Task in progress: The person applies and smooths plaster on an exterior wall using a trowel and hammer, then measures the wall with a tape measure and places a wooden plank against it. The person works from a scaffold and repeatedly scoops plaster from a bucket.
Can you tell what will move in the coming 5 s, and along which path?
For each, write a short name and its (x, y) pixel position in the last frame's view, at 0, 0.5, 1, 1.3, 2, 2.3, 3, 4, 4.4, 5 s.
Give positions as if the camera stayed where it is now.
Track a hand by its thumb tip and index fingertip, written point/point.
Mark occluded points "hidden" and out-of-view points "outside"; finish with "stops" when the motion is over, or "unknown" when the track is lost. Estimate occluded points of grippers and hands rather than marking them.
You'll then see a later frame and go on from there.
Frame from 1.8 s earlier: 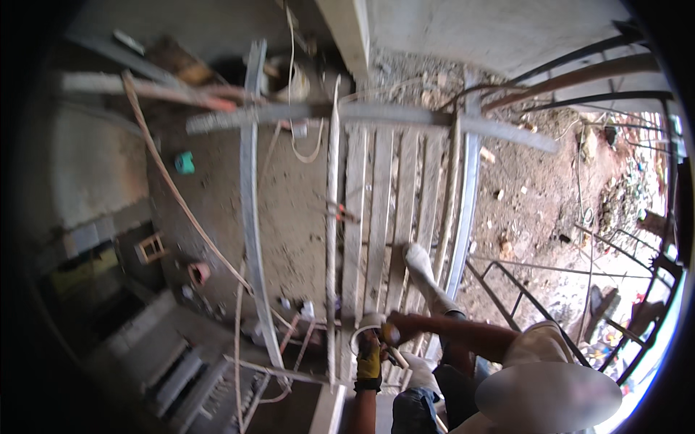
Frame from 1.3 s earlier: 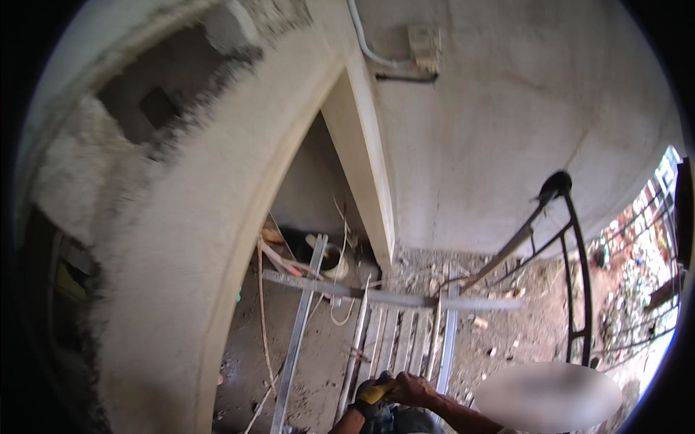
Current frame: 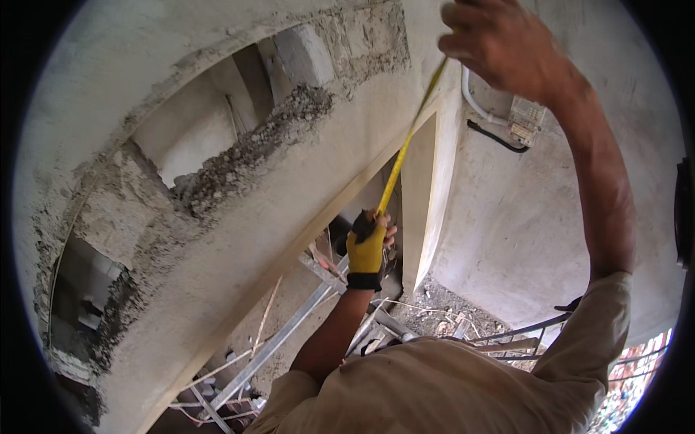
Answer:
yellow tape measure: (452, 50) outside (294, 13) (290, 2) outside (332, 137) (335, 368) (254, 425) outside hidden
left hand: (383, 220)/(381, 213) (368, 197)/(364, 193) (361, 196)/(359, 195) (362, 196)/(361, 196) (365, 193)/(364, 195) (375, 237)/(369, 234) (312, 424)/(309, 425) outside outside unknown
right hand: (463, 53)/(461, 48) outside outside outside outside outside (359, 342)/(365, 340) (253, 431)/(255, 428) outside unknown

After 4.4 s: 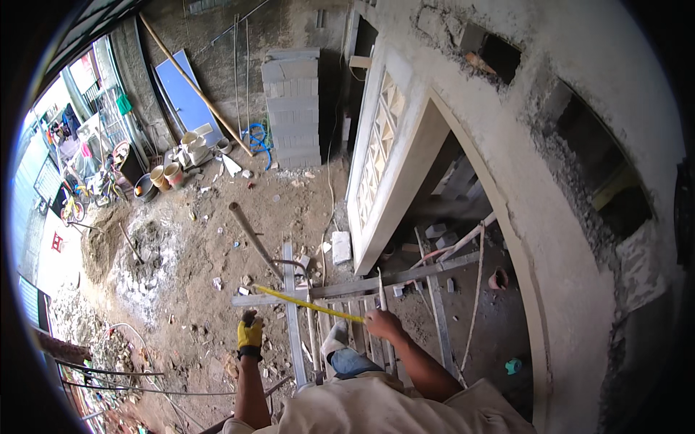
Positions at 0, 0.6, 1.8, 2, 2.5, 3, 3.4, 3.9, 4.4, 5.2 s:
yellow tape measure: (369, 321) outside outside outside (492, 1) (466, 21) (439, 135) (396, 254) (374, 212) (334, 138)
long thin plywood strip: hidden hidden (342, 31) (342, 31) (342, 31) (342, 31) (342, 31) (342, 31) (225, 181) (290, 56)
long thin plywood strip: hidden hidden (341, 32) (341, 32) (341, 32) (341, 32) (341, 32) (341, 32) (227, 187) (291, 57)
left hand: (258, 318)/(256, 312) (393, 141)/(396, 142) (440, 111)/(442, 115) (439, 114)/(441, 118) (440, 116)/(443, 120) (418, 127)/(422, 131) (325, 161)/(327, 160) (203, 187)/(205, 194) (184, 202)/(183, 208) (295, 66)/(285, 59)
right hand: (368, 321)/(370, 320) outside outside outside outside (448, 17)/(445, 13) (357, 160)/(373, 156) (385, 246)/(395, 256) (394, 283)/(400, 287) (319, 146)/(336, 117)

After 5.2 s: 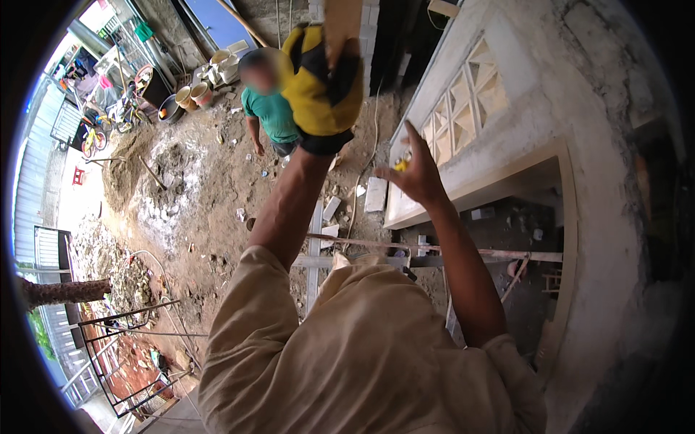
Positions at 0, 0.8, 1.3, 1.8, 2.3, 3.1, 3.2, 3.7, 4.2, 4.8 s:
yellow tape measure: (402, 165) (431, 150) (452, 140) hidden hidden hidden hidden hidden hidden hidden
long thin plywood strip: (342, 24) (431, 82) (425, 94) (456, 42) (481, 73) (481, 105) (480, 106) (476, 112) (477, 112) (484, 105)
long thin plywood strip: (345, 28) (437, 87) (438, 106) (552, 201) (555, 238) (546, 260) (547, 261) (549, 262) (548, 261) (554, 265)
left hand: (352, 47)/(332, 33) (474, 85)/outside (451, 75)/outside (498, 38)/outside (508, 68)/(508, 23) (514, 87)/(512, 41) (515, 87)/(513, 42) (514, 88)/(511, 45) (512, 90)/(505, 48) (476, 125)/(465, 96)
right hand: (378, 174)/(411, 125) (407, 114)/(420, 109) (424, 136)/(440, 83) (490, 220)/(520, 179) (486, 245)/(526, 213) (492, 262)/(530, 231) (492, 263)/(529, 232) (493, 259)/(533, 232) (491, 261)/(532, 231) (488, 255)/(531, 229)

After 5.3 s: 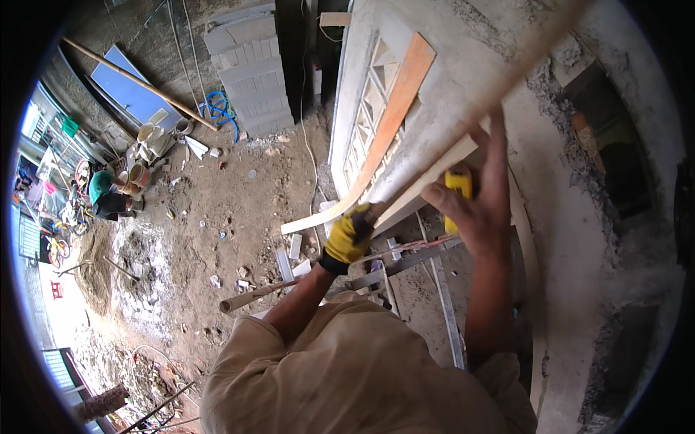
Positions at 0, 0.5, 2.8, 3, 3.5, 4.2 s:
yellow tape measure: (457, 195) (404, 132) hidden hidden hidden hidden
long thin plywood strip: (380, 146) (393, 138) hidden outside outside outside
long thin plywood strip: (429, 168) (168, 276) outside hidden outside outside
left hand: (370, 228)/(373, 211) (178, 301)/(163, 277) unknown
right hand: (435, 182)/(478, 118) (399, 109)/(406, 114) unknown

